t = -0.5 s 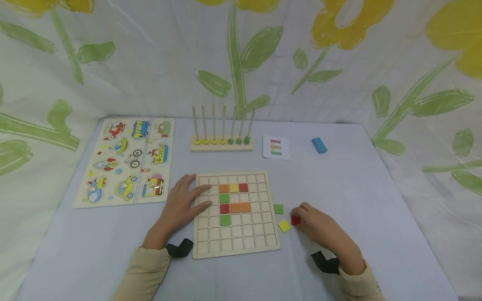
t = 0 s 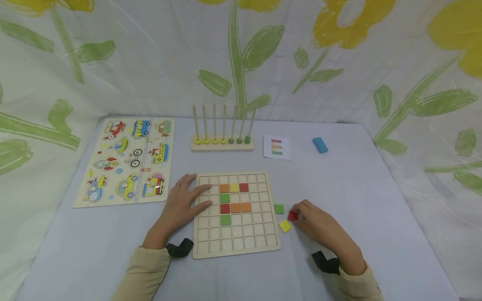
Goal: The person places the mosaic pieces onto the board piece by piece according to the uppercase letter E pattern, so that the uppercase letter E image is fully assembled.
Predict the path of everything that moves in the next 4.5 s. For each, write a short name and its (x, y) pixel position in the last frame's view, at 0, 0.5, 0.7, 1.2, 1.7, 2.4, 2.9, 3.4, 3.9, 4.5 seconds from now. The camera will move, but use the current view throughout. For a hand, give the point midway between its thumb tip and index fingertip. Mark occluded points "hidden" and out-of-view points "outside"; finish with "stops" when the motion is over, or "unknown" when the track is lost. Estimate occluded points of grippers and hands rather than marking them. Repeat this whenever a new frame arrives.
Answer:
red square mosaic tile: (293, 216) (257, 218) (242, 225) (233, 231) (227, 233) stops
right hand: (290, 219) (256, 221) (241, 227) (230, 234) (223, 237) (221, 235) (248, 216) (281, 209) stops

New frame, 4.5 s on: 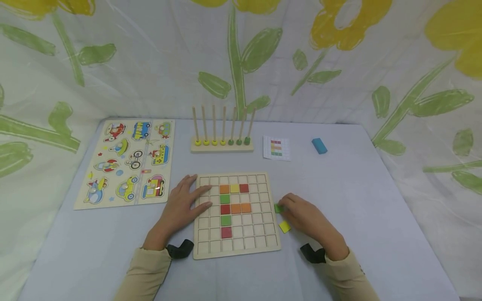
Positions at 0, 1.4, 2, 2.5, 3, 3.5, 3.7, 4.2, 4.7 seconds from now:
green square mosaic tile: (278, 208) (237, 232) stops
yellow square mosaic tile: (285, 227) (285, 227) (285, 227) (285, 226) (285, 226) (284, 225) (284, 224) (282, 223) (282, 217)
right hand: (278, 211) (237, 235) (235, 235) (255, 226) (283, 229) (281, 227) (281, 225) (279, 224) (279, 221)

